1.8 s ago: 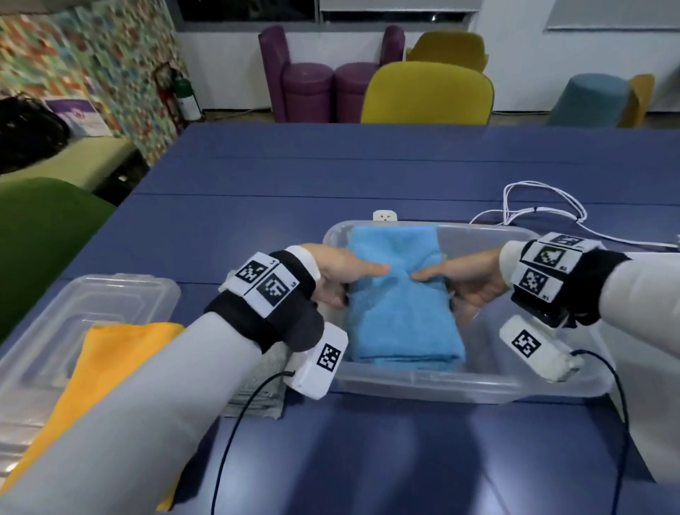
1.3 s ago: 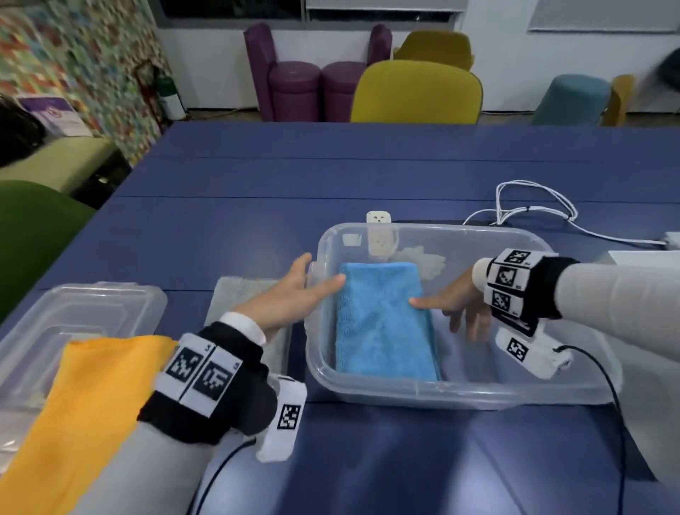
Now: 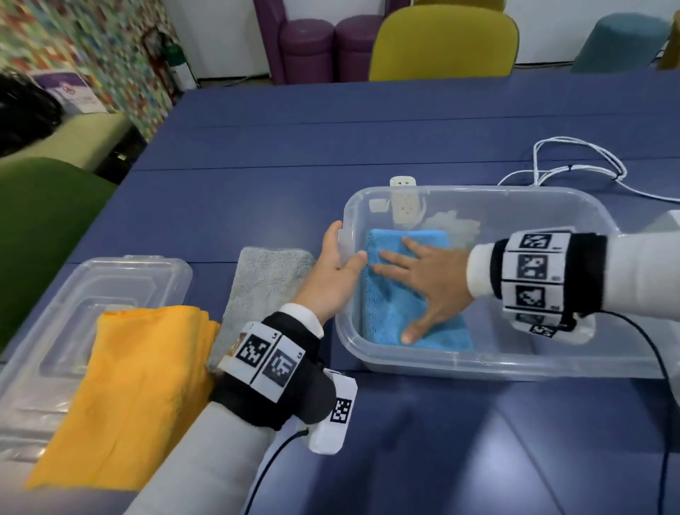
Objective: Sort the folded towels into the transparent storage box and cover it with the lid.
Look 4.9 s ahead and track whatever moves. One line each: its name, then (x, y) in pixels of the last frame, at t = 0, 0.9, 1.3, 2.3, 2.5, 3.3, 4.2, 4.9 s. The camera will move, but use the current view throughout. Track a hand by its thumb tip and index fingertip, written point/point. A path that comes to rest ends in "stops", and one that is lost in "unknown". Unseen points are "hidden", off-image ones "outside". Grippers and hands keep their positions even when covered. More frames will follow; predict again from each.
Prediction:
stack of gray towels: (260, 297) (260, 297) (260, 297) (299, 368) (308, 391) (446, 236) (441, 265) (430, 283)
left hand: (366, 249)/(345, 220) (368, 250)/(344, 221) (276, 301)/(275, 281) (284, 347)/(261, 347) (293, 360)/(274, 371) (415, 191)/(434, 235) (389, 228)/(366, 196) (373, 240)/(352, 218)
right hand: (403, 341)/(373, 264) (417, 332)/(391, 266) (355, 363)/(349, 365) (303, 376)/(319, 367) (309, 405)/(332, 373) (466, 227)/(478, 224) (438, 254)/(431, 203) (413, 325)/(370, 254)

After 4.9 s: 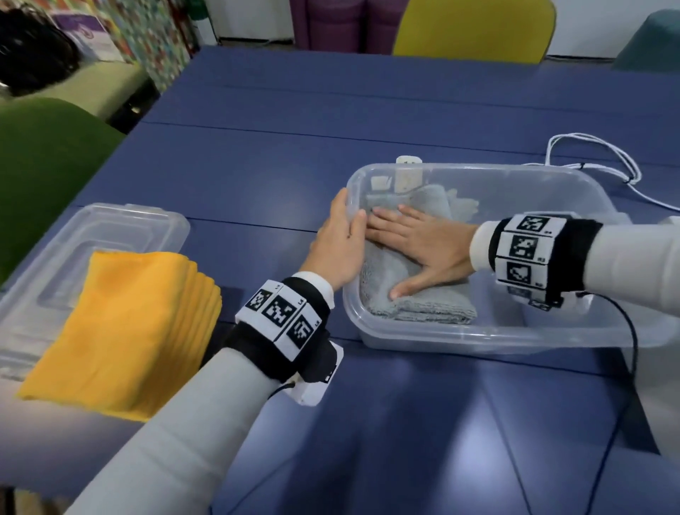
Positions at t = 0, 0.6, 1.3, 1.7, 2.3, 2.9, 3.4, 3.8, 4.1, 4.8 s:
stack of yellow towels: (122, 329) (122, 329) (119, 347) (146, 329) (242, 353) (330, 209) (594, 196) (539, 226) (522, 244) (436, 243)
left hand: (363, 209)/(346, 186) (364, 207)/(348, 189) (83, 303)/(88, 315) (102, 319)/(118, 336) (210, 329)/(233, 341) (293, 154)/(315, 182) (587, 162)/(521, 195) (531, 217)/(494, 235) (523, 236)/(474, 245) (448, 243)/(442, 220)
right hand: (391, 296)/(361, 225) (420, 282)/(385, 203) (126, 332)/(185, 294) (140, 314)/(206, 322) (237, 336)/(251, 337) (381, 169)/(373, 201) (644, 161)/(659, 184) (572, 213)/(567, 219) (557, 237)/(557, 237) (500, 295)/(472, 218)

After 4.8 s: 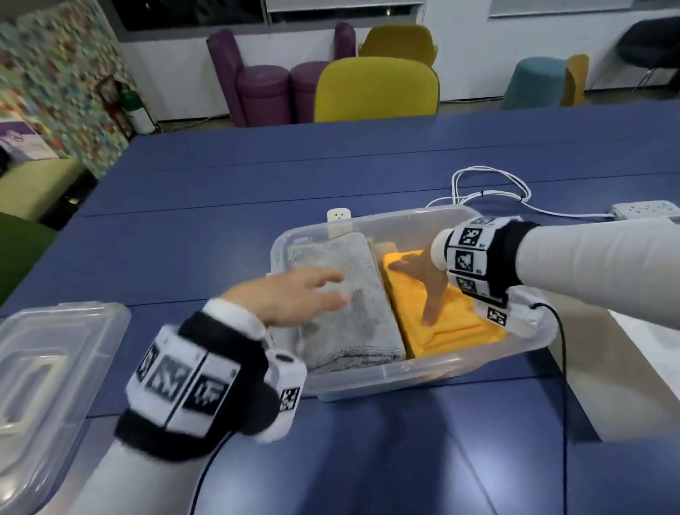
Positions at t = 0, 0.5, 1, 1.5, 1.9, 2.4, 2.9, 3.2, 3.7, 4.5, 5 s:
transparent lid with handle: (37, 388) (37, 388) (37, 388) (37, 388) (37, 388) (84, 392) (105, 400) (78, 336) (322, 262) (315, 256) (318, 253)
transparent storage box: (406, 306) (406, 306) (406, 306) (362, 317) (319, 301) (319, 321) stops
left hand: (353, 293)/(352, 271) (316, 341)/(338, 302) (285, 342)/(329, 305) (231, 339)/(268, 307) (119, 371)/(99, 361) (158, 428)/(141, 401) (150, 446)/(148, 429) (96, 427)/(79, 397) (220, 333)/(264, 296) (193, 271)/(184, 285) (231, 268)/(201, 286)
right hand: (425, 324)/(392, 258) (436, 321)/(395, 260) (409, 310)/(395, 255) (416, 368)/(431, 362) (365, 336)/(384, 332) (362, 339)/(380, 326) (357, 346)/(384, 332) (340, 355)/(367, 331) (444, 263)/(461, 236) (426, 246)/(448, 258) (416, 246)/(439, 261)

